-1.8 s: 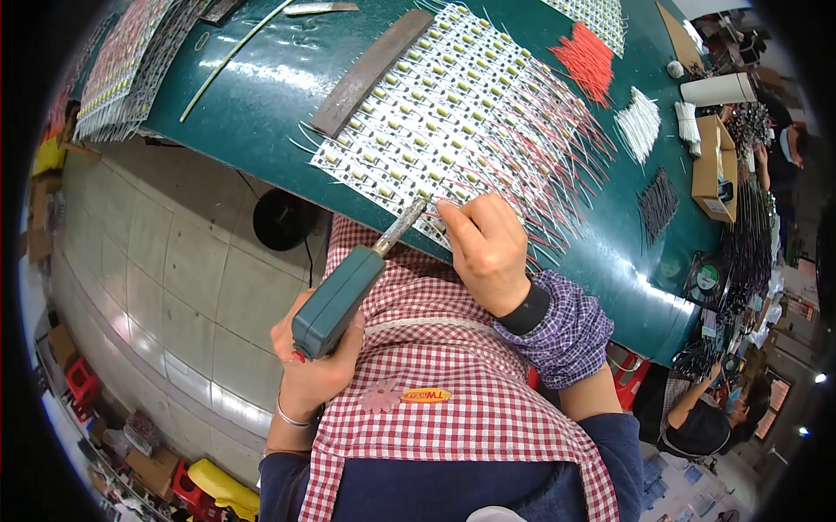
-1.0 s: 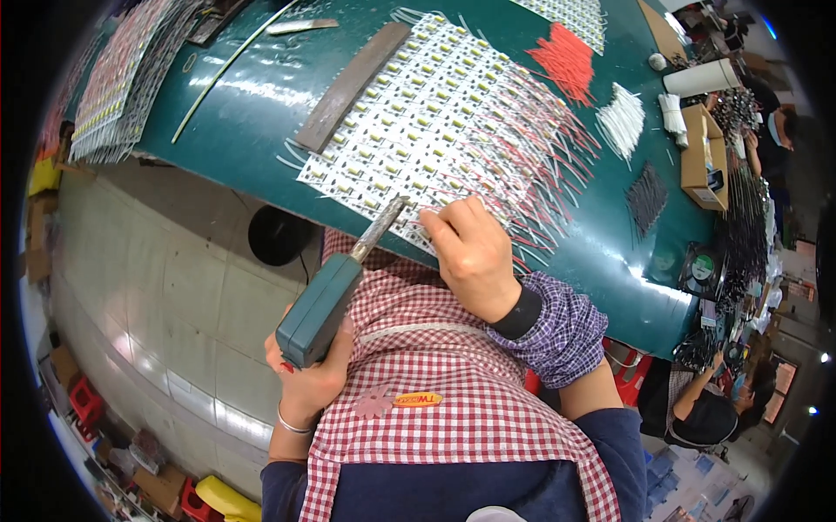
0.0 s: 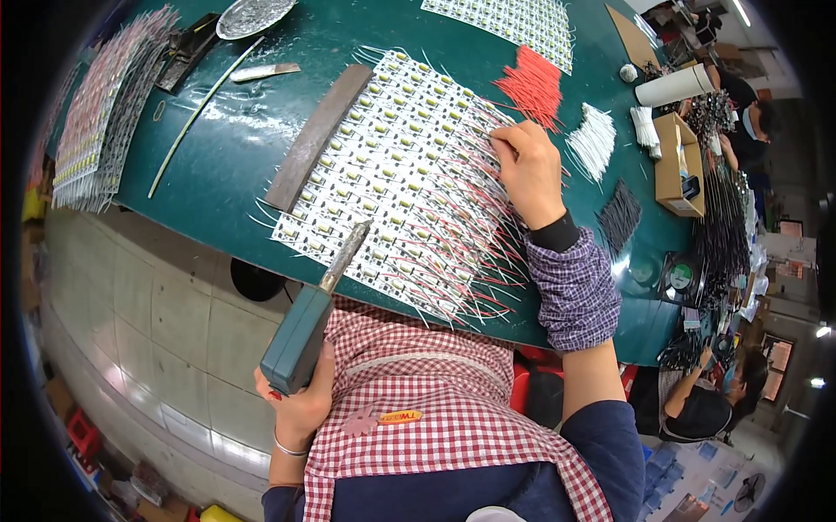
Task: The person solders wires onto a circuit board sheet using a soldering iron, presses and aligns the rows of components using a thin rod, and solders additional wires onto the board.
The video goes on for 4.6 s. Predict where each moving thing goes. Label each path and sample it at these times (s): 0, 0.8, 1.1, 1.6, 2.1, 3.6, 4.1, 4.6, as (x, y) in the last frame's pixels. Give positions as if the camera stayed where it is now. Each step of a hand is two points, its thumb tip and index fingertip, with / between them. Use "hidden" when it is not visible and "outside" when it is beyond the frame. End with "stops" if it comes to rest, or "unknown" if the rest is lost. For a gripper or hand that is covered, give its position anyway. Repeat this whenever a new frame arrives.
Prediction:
dark green soldering gun: (300, 334) (304, 336) (306, 336) (298, 339) (292, 356) (302, 368) (308, 363) (286, 355)
short white wire: hidden hidden (491, 115) (524, 157) (418, 275) (402, 288) (401, 286) hidden
left hand: (326, 348)/(313, 341) (329, 348)/(315, 341) (330, 348)/(315, 342) (325, 355)/(311, 345) (321, 371)/(303, 356) (324, 381)/(313, 371) (329, 377)/(317, 369) (316, 369)/(306, 358)
right hand: (498, 141)/(496, 135) (491, 117)/(492, 111) (495, 120)/(491, 113) (540, 168)/(536, 162) (434, 281)/(442, 279) (426, 305)/(435, 305) (428, 301)/(436, 303) (548, 235)/(554, 236)

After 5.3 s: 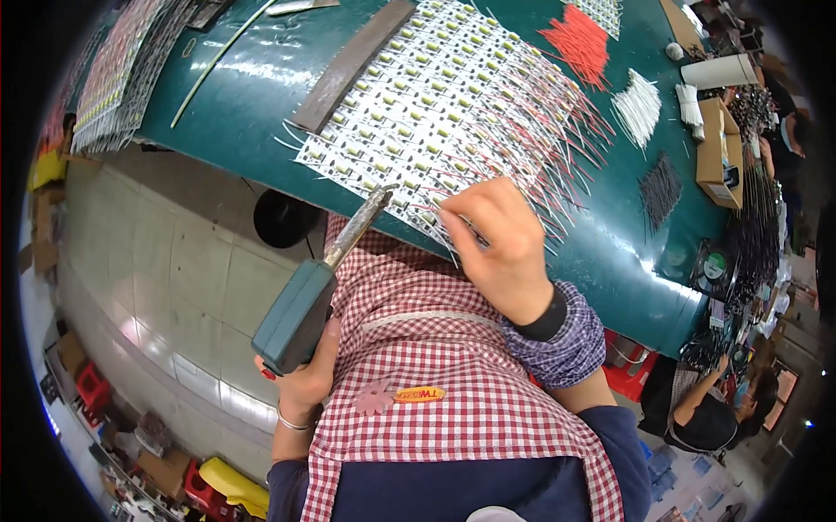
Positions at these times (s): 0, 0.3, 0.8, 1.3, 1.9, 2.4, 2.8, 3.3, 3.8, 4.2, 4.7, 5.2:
dark green soldering gun: (298, 311) (311, 312) (321, 314) (287, 310) (202, 114) (261, 49) (259, 43) stops
thin pale rod: (217, 57) (217, 57) (217, 57) (217, 57) (217, 57) (217, 57) (217, 57) (217, 57) (218, 55) (223, 168) (320, 269) (334, 244)
short red wire: (435, 204) (420, 217) (415, 213) (413, 209) hidden hidden hidden hidden hidden hidden hidden hidden
left hand: (331, 325)/(317, 308) (338, 326)/(327, 312) (342, 330)/(335, 317) (327, 324)/(316, 310) (243, 151)/(245, 141) (270, 84)/(266, 94) (261, 71)/(231, 91) (212, 90)/(198, 90) (182, 110)/(176, 112) (237, 267)/(240, 266) (317, 356)/(320, 352) (309, 330)/(310, 318)
right hand: (452, 213)/(457, 209) (430, 228)/(430, 223) (432, 226)/(424, 215) (428, 223)/(422, 212) (487, 186)/(489, 139) (459, 206)/(471, 142) (495, 251)/(499, 194) (513, 264)/(513, 220) (522, 255)/(522, 216) (535, 248)/(534, 214) (587, 227)/(583, 218) (531, 245)/(522, 251)

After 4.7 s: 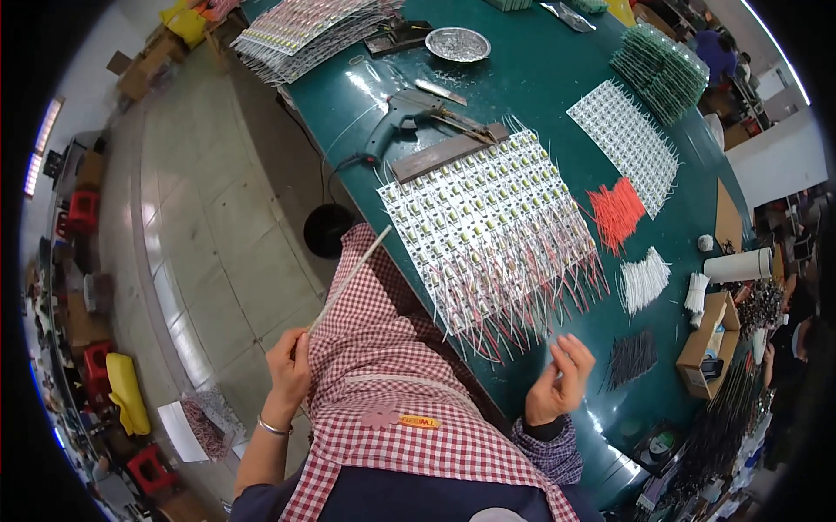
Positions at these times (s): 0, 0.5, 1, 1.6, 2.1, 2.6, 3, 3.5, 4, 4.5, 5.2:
thin pale rod: (347, 281) (368, 269) (408, 236) (459, 205) (473, 198) (480, 207) (488, 212) (485, 218) (489, 215) (480, 224) (474, 226)
left hand: (302, 334)/(306, 334) (312, 311)/(319, 305) (347, 275)/(356, 264) (392, 240)/(395, 237) (404, 236)/(413, 227) (405, 239)/(419, 230) (407, 246)/(428, 235) (406, 265)/(431, 240) (402, 256)/(426, 235) (395, 275)/(427, 243) (394, 267)/(436, 240)
right hand: (552, 357)/(550, 345) (499, 343)/(489, 339) (484, 339)/(475, 330) (483, 340)/(476, 333) (486, 333)/(479, 330) (527, 326)/(521, 316) (555, 199)/(551, 185) (538, 200)/(535, 191) (552, 199)/(549, 191) (544, 207)/(531, 196) (534, 213)/(518, 202)

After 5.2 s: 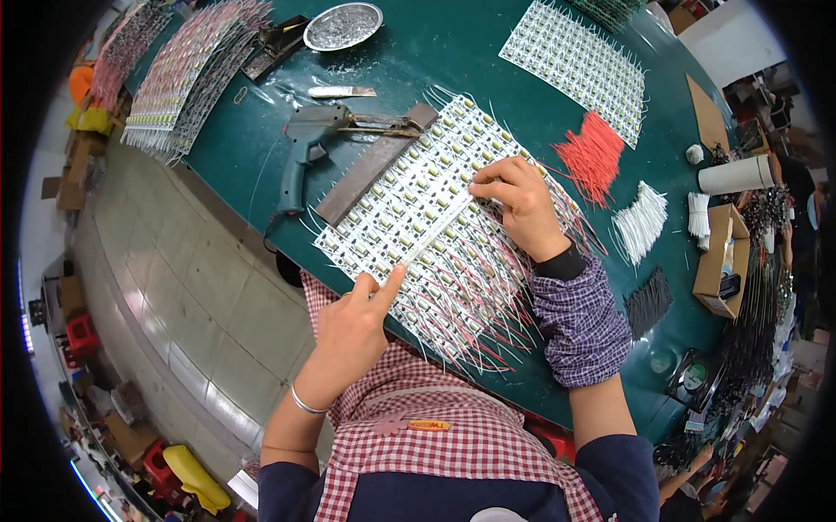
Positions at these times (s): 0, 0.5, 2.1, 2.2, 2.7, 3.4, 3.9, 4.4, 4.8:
thin pale rod: (436, 231) (432, 229) (437, 210) (433, 202) (445, 185) (453, 179) (452, 172) (460, 176) (467, 180)
left hand: (368, 311)/(399, 268) (369, 306)/(398, 264) (359, 304)/(386, 266) (355, 294)/(380, 261) (369, 279)/(392, 248) (387, 268)/(407, 235) (393, 262)/(409, 228) (392, 261)/(411, 228) (401, 256)/(423, 225)
right hand: (498, 191)/(476, 187) (490, 199)/(472, 193) (527, 181)/(510, 150) (537, 172)/(528, 133) (511, 164)/(504, 127) (506, 163)/(502, 125) (506, 162)/(504, 124) (506, 161)/(506, 125) (518, 159)/(509, 124)

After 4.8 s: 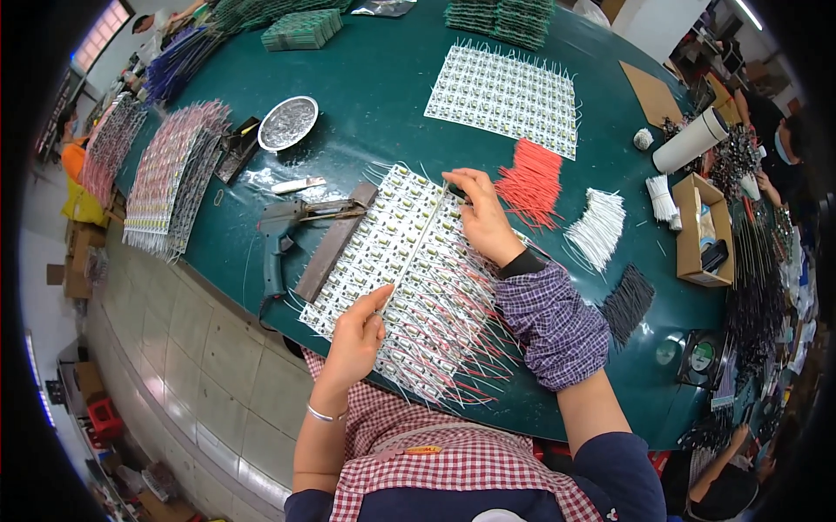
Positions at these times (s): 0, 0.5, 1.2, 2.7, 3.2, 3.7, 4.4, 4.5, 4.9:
thin pale rod: (419, 239) (424, 242) (416, 249) (343, 312) (330, 321) (332, 278) (336, 254) (318, 247) (291, 270)
left hand: (376, 318)/(390, 288) (374, 322)/(396, 289) (371, 340)/(383, 299) (342, 403)/(338, 376) (335, 408)/(329, 380) (333, 375)/(328, 343) (329, 355)/(323, 323) (318, 352)/(312, 318) (299, 357)/(292, 325)
right hand: (464, 206)/(447, 177) (470, 204)/(450, 188) (467, 205)/(455, 193) (452, 201)/(446, 194) (448, 196)/(448, 187) (450, 208)/(445, 200) (444, 227)/(445, 213) (435, 243)/(439, 212) (433, 265)/(439, 221)

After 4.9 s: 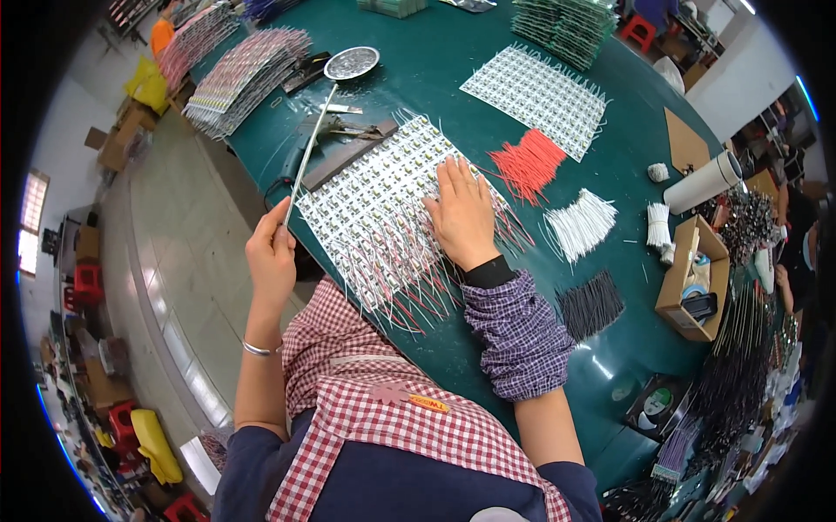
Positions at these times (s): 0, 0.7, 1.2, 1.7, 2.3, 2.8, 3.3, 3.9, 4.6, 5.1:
dark green soldering gun: (317, 130) (317, 130) (317, 130) (317, 130) (310, 132) (267, 104) (277, 105) (285, 116) stops
thin pale rod: (308, 151) (302, 112) (321, 103) (313, 102) stops
left hand: (283, 228)/(289, 200) (268, 160)/(278, 141) (268, 139)/(282, 125) (292, 166)/(296, 150) (299, 168)/(293, 154) (268, 148)/(276, 129) (281, 151)/(286, 127) (291, 164)/(300, 139) (294, 164)/(304, 137) (298, 164)/(307, 138)
right hand: (424, 202)/(442, 169) (433, 240)/(447, 197) (440, 265)/(454, 219) (520, 201)/(535, 165) (532, 183)/(543, 175) (536, 177)/(538, 175) (548, 168)/(549, 165) (505, 159)/(506, 159) (502, 161)/(504, 170) (504, 163)/(502, 157)

